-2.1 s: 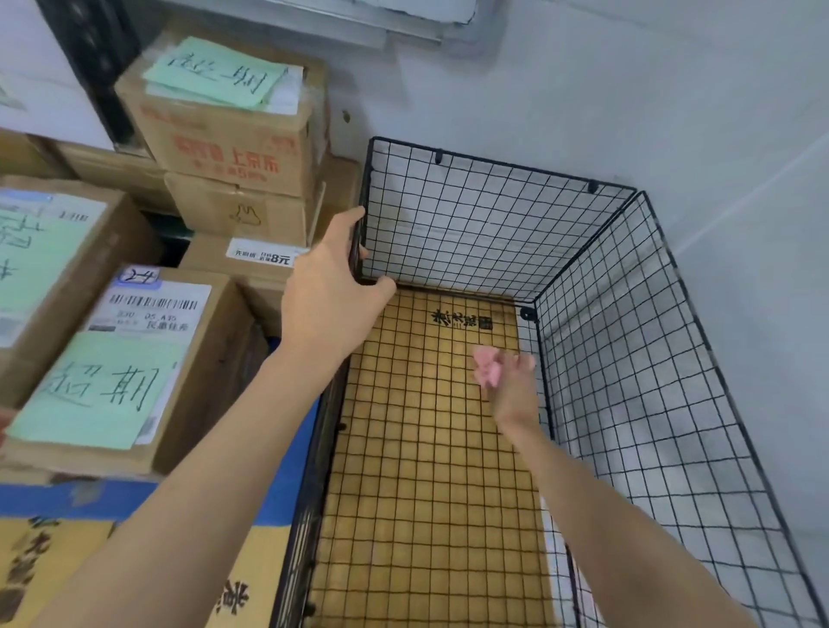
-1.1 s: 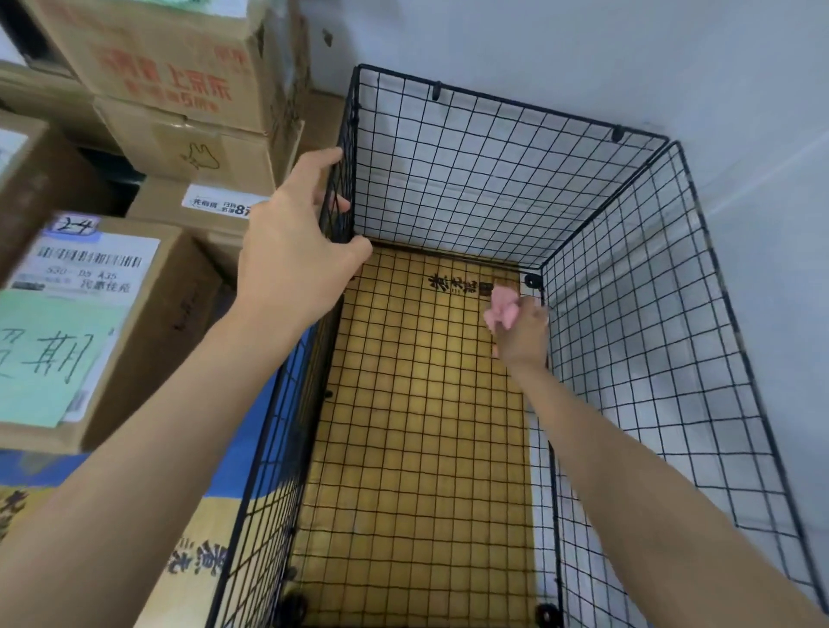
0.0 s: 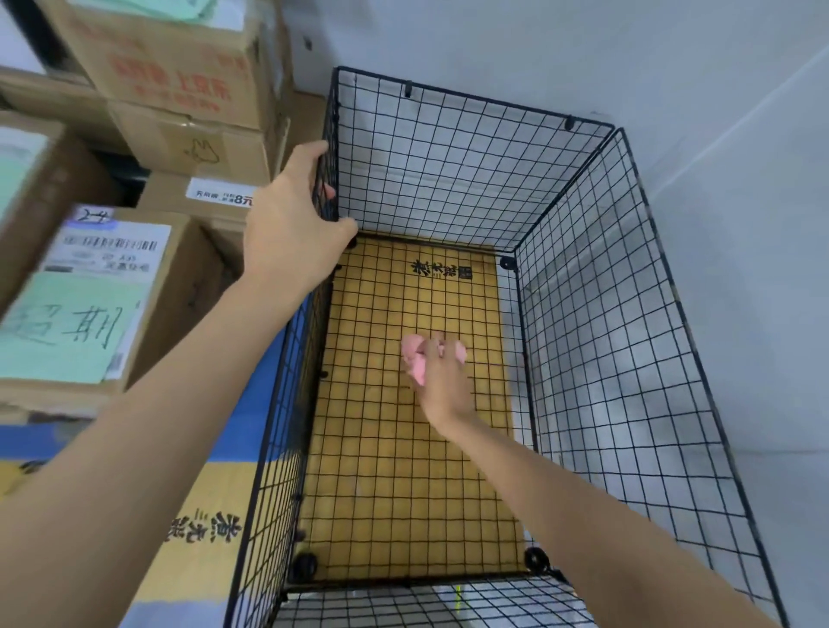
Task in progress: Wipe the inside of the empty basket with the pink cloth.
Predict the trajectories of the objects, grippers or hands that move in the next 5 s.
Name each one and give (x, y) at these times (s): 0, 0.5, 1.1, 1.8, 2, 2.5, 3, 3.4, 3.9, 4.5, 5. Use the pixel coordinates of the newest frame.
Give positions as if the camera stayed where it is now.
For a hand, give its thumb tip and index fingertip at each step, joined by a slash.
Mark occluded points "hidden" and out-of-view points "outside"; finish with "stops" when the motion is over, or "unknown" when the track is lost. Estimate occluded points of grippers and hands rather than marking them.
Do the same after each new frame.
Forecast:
pink cloth: (420, 356) (439, 384) (340, 423) (370, 432) (315, 549) (418, 470) (397, 384) (384, 392) (373, 412) (449, 467) (467, 322)
right hand: (418, 381)/(421, 343) (443, 396)/(444, 363) (329, 445)/(332, 404) (374, 445)/(362, 416) (332, 565)/(301, 542) (428, 491)/(407, 466) (391, 400)/(386, 377) (384, 402)/(368, 388) (370, 424)/(360, 408) (457, 483)/(431, 437) (465, 331)/(475, 304)

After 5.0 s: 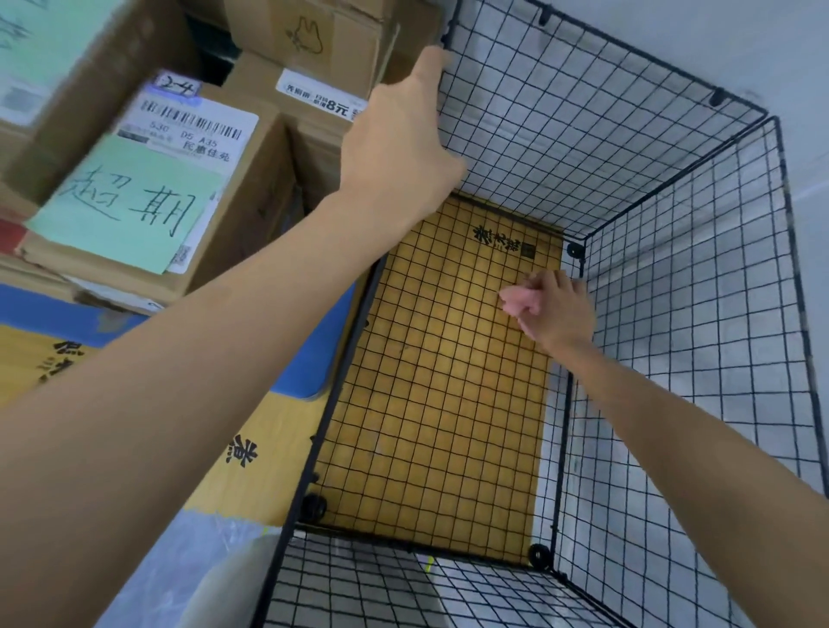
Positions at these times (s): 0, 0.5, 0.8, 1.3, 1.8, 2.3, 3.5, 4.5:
pink cloth: (521, 302) (517, 451) (489, 547) (780, 423) (808, 539) outside (794, 465) (820, 572)
left hand: (444, 147)/(446, 46) (448, 153)/(449, 52) (451, 153)/(444, 48) (457, 163)/(439, 55) (464, 184)/(453, 99) (439, 306)/(445, 213) (423, 304)/(434, 217) (432, 311)/(450, 221)
right hand: (516, 311)/(534, 285) (515, 478)/(517, 416) (499, 579)/(483, 512) (747, 449)/(777, 357) (761, 554)/(827, 495) outside (765, 473)/(794, 428) (786, 580)/(826, 545)

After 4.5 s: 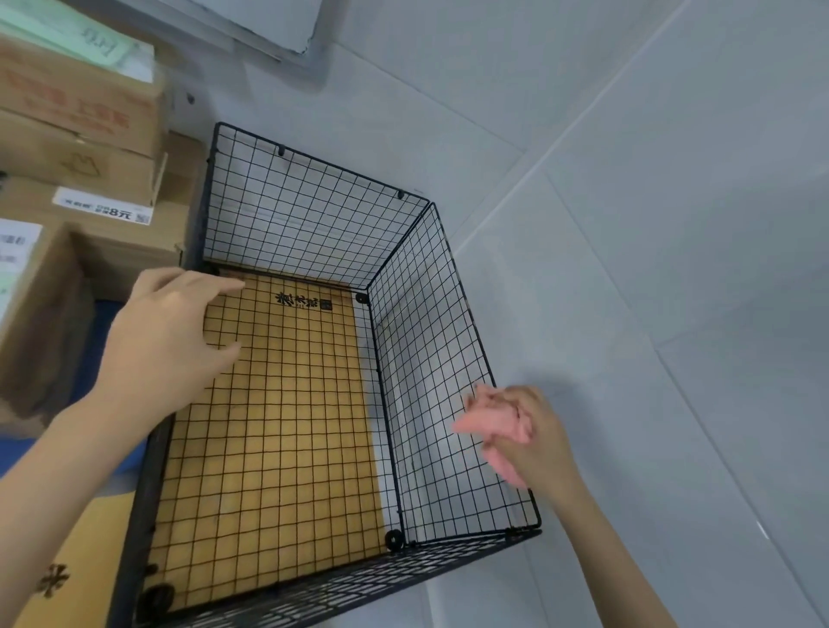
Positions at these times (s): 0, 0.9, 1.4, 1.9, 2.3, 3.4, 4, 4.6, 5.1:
pink cloth: (495, 425) (456, 329) (422, 221) (443, 291) (428, 227) (431, 254) (432, 262) (439, 291) (435, 324)
left hand: (238, 348)/(236, 282) (239, 343)/(238, 278) (241, 335)/(237, 272) (237, 342)/(229, 281) (277, 287)/(274, 234) (275, 299)/(278, 255) (275, 295)/(275, 249) (269, 276)/(267, 232) (229, 300)/(226, 243)
right hand: (490, 440)/(487, 406) (467, 345)/(452, 313) (431, 231)/(427, 209) (447, 298)/(442, 277) (435, 232)/(429, 221) (434, 263)/(432, 241) (436, 263)/(431, 245) (443, 299)/(438, 277) (445, 327)/(435, 304)

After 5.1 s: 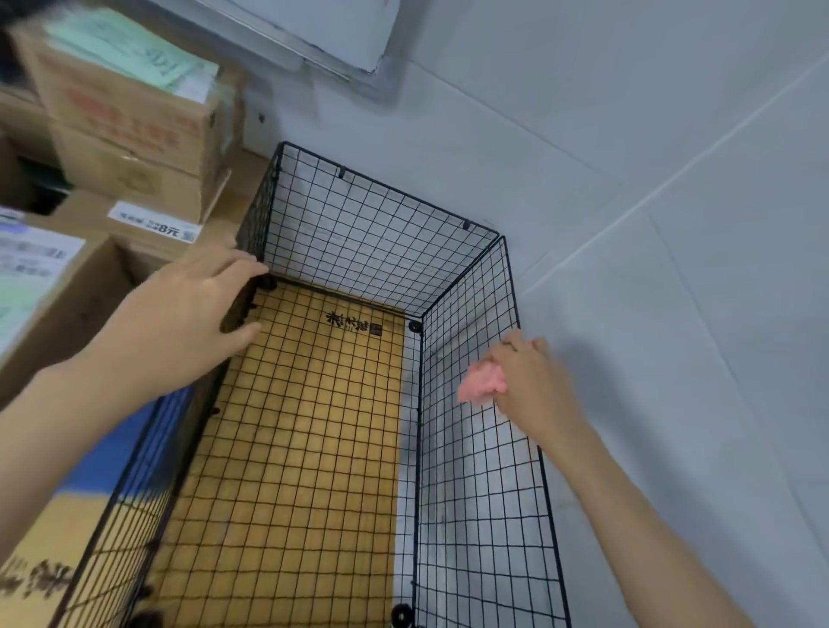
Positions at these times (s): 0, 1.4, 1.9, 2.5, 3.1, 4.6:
pink cloth: (482, 381) (419, 336) (471, 338) (476, 543) outside (409, 385)
left hand: (251, 332)/(258, 271) (249, 335)/(265, 283) (251, 327)/(263, 274) (252, 317)/(262, 262) (252, 313)/(259, 261) (243, 300)/(249, 262)
right hand: (493, 387)/(486, 357) (430, 327)/(426, 311) (489, 352)/(469, 326) (496, 551)/(462, 516) outside/(440, 590) (436, 392)/(406, 366)

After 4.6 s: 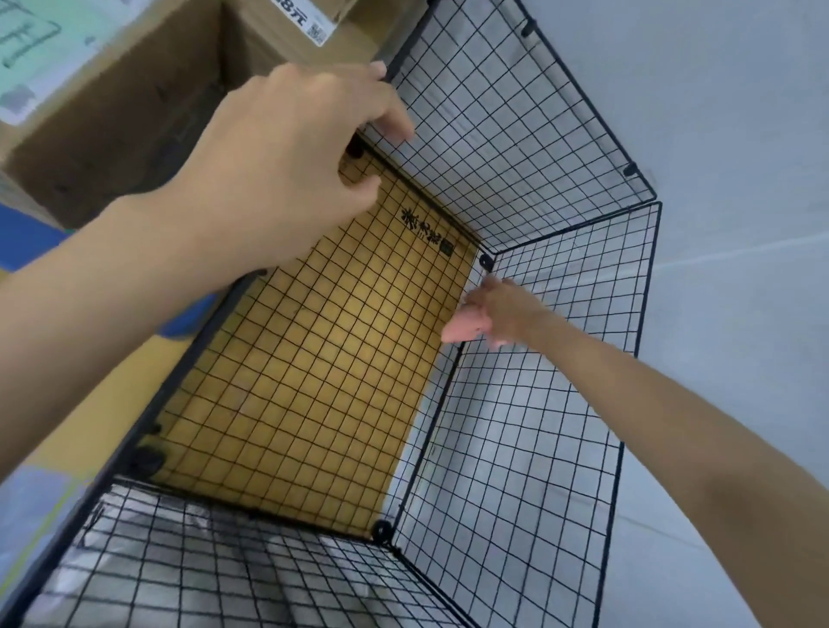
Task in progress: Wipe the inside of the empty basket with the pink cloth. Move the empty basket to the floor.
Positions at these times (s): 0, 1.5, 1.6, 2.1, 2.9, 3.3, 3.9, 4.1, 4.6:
pink cloth: (466, 324) (452, 551) (453, 535) (430, 490) hidden outside outside stops
left hand: (377, 160)/(401, 107) (382, 176)/(415, 128) (385, 175)/(413, 125) (304, 361)/(332, 280) unknown
right hand: (490, 343)/(467, 302) (489, 620)/(474, 556) (481, 608)/(472, 540) (438, 560)/(451, 474) unknown

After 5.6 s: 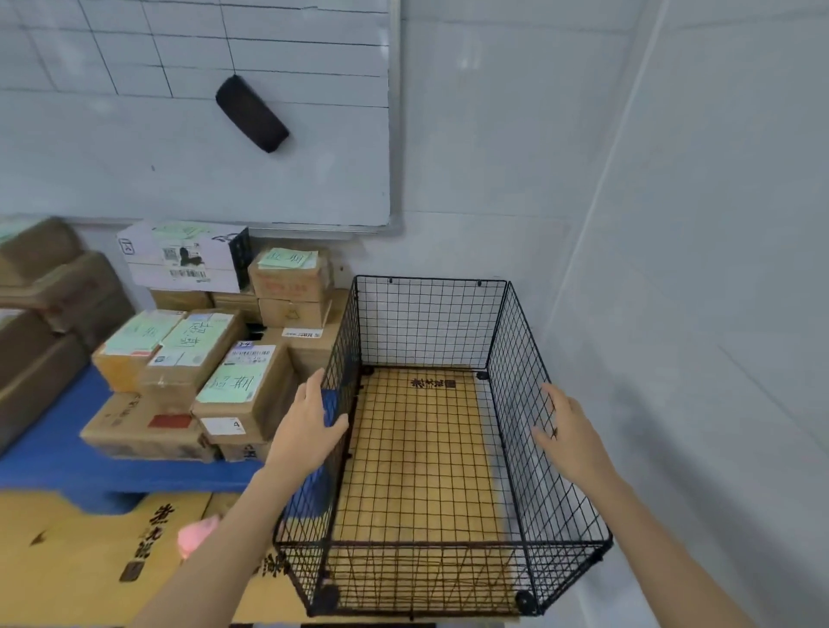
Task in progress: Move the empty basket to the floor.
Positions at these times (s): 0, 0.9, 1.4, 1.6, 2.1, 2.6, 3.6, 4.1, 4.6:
black wire basket: (434, 440) (434, 440) (436, 476) (430, 497) outside outside hidden hidden hidden
left hand: (347, 412)/(323, 366) (346, 420)/(326, 372) (336, 451)/(322, 392) (315, 474)/(304, 410) (230, 590)/(239, 491) outside/(164, 605) outside unknown
right hand: (531, 425)/(543, 381) (526, 425)/(552, 387) (537, 461)/(561, 429) (543, 518)/(575, 479) outside outside unknown

